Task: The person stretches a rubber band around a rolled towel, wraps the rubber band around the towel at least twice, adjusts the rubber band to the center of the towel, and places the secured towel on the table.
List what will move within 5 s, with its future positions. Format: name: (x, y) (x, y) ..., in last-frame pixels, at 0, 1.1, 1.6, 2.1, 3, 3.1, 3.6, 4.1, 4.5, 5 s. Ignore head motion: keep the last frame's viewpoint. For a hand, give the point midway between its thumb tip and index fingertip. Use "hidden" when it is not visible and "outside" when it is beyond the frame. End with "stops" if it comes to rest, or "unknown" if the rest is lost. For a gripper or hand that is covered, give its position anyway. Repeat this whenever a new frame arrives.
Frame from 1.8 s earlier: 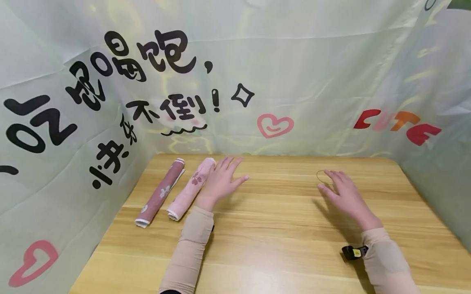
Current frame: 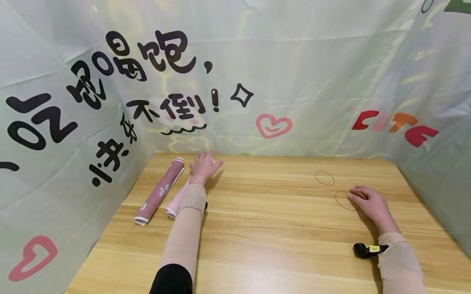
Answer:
light pink rolled towel: (183, 191) (187, 187) (190, 186) (192, 183) (198, 182) (198, 182) (202, 182) (206, 183) (211, 183) (226, 185)
thin brown rubber band: (346, 200) (347, 202) (348, 202) (347, 202) (346, 202) (345, 201) (345, 190) (359, 180) (363, 179) (355, 182)
left hand: (222, 155) (211, 167) (211, 163) (215, 158) (225, 156) (225, 156) (229, 156) (233, 157) (238, 159) (256, 165)
right hand: (355, 193) (358, 199) (358, 199) (359, 199) (358, 196) (357, 193) (359, 183) (371, 175) (375, 172) (368, 171)

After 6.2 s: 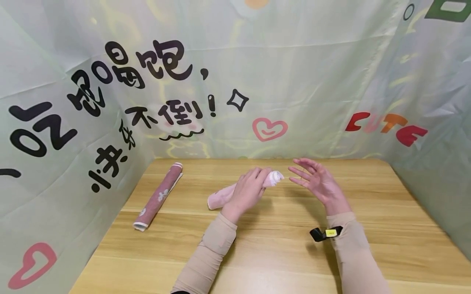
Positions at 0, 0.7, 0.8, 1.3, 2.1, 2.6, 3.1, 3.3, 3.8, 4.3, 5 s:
light pink rolled towel: (242, 190) (244, 190) (243, 190) (241, 189) (240, 188) (243, 189) (247, 187) (248, 187) (248, 188) (244, 185) (239, 179)
thin brown rubber band: (300, 176) (284, 180) (284, 180) (281, 179) (280, 172) (270, 178) (270, 177) (271, 179) (270, 178) (264, 180) (267, 177)
left hand: (273, 177) (273, 177) (273, 176) (269, 179) (263, 177) (268, 178) (271, 180) (274, 182) (274, 179) (262, 171) (250, 163)
right hand: (311, 161) (287, 171) (287, 171) (286, 170) (276, 173) (267, 184) (274, 183) (276, 181) (274, 179) (263, 188) (290, 179)

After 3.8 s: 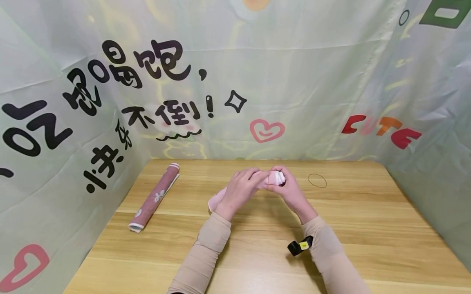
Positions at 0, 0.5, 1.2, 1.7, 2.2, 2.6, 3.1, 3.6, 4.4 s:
light pink rolled towel: (246, 189) (241, 186) (236, 180) (238, 180) (237, 185) (235, 187) (239, 182) (231, 182) (233, 188)
thin brown rubber band: (267, 179) (261, 181) (265, 178) (272, 168) (259, 172) (253, 171) (257, 168) (256, 177) (258, 185)
left hand: (271, 180) (260, 172) (248, 164) (249, 164) (244, 163) (234, 159) (244, 164) (249, 169) (257, 184)
right hand: (272, 180) (261, 189) (288, 181) (296, 162) (275, 170) (277, 168) (282, 167) (269, 175) (261, 181)

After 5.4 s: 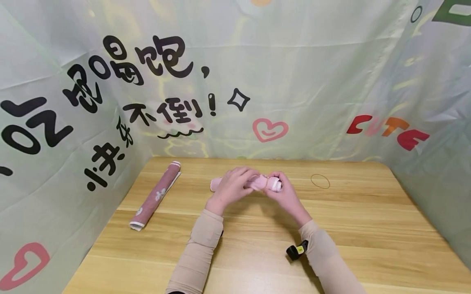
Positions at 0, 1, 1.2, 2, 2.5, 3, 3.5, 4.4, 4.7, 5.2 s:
light pink rolled towel: (247, 184) (257, 179) (259, 179) (262, 174) (264, 180) (266, 181) (273, 178) (273, 182) (272, 183) (278, 188)
thin brown rubber band: (266, 184) (273, 177) (273, 175) (264, 168) (262, 167) (262, 164) (258, 166) (257, 176) (258, 177) (264, 180)
left hand: (261, 182) (273, 181) (273, 179) (266, 169) (262, 166) (258, 164) (255, 164) (254, 176) (255, 178) (262, 181)
right hand: (271, 185) (282, 176) (282, 174) (283, 170) (272, 175) (269, 179) (275, 179) (277, 184) (276, 185) (271, 181)

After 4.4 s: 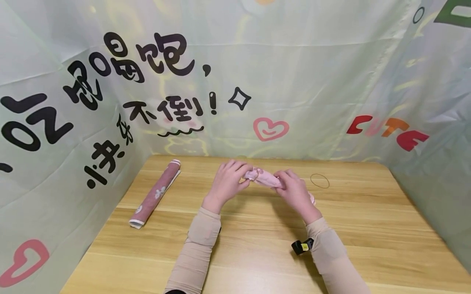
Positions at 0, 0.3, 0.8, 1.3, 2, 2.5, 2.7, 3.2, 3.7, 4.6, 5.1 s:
light pink rolled towel: (273, 181) (273, 182) (278, 187) (279, 190) (282, 191) (282, 191) (281, 191) (277, 188) (278, 188) (272, 187) (274, 187)
thin brown rubber band: (258, 176) (258, 177) (264, 179) (267, 184) (273, 184) (273, 182) (271, 182) (262, 182) (263, 183) (259, 184) (264, 185)
left hand: (255, 175) (256, 177) (263, 181) (267, 184) (274, 185) (268, 181) (267, 180) (262, 175) (261, 176) (252, 171) (255, 172)
right hand: (278, 184) (276, 184) (271, 180) (272, 185) (284, 185) (283, 186) (279, 183) (268, 185) (267, 192) (266, 187) (272, 185)

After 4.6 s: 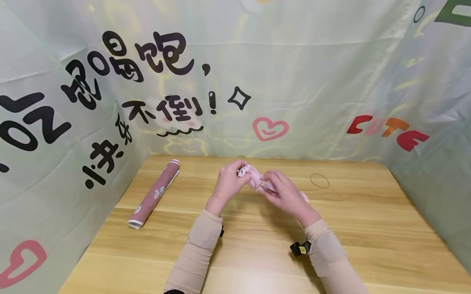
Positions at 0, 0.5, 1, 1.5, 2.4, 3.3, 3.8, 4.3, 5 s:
thin brown rubber band: (259, 184) (263, 185) (270, 181) (266, 185) (259, 185) (260, 184) (265, 180) (271, 178) (269, 184)
left hand: (252, 171) (255, 172) (263, 171) (262, 175) (259, 172) (250, 166) (253, 166) (265, 170) (262, 180)
right hand: (266, 187) (271, 185) (276, 184) (274, 187) (264, 188) (267, 189) (273, 183) (277, 182) (276, 188)

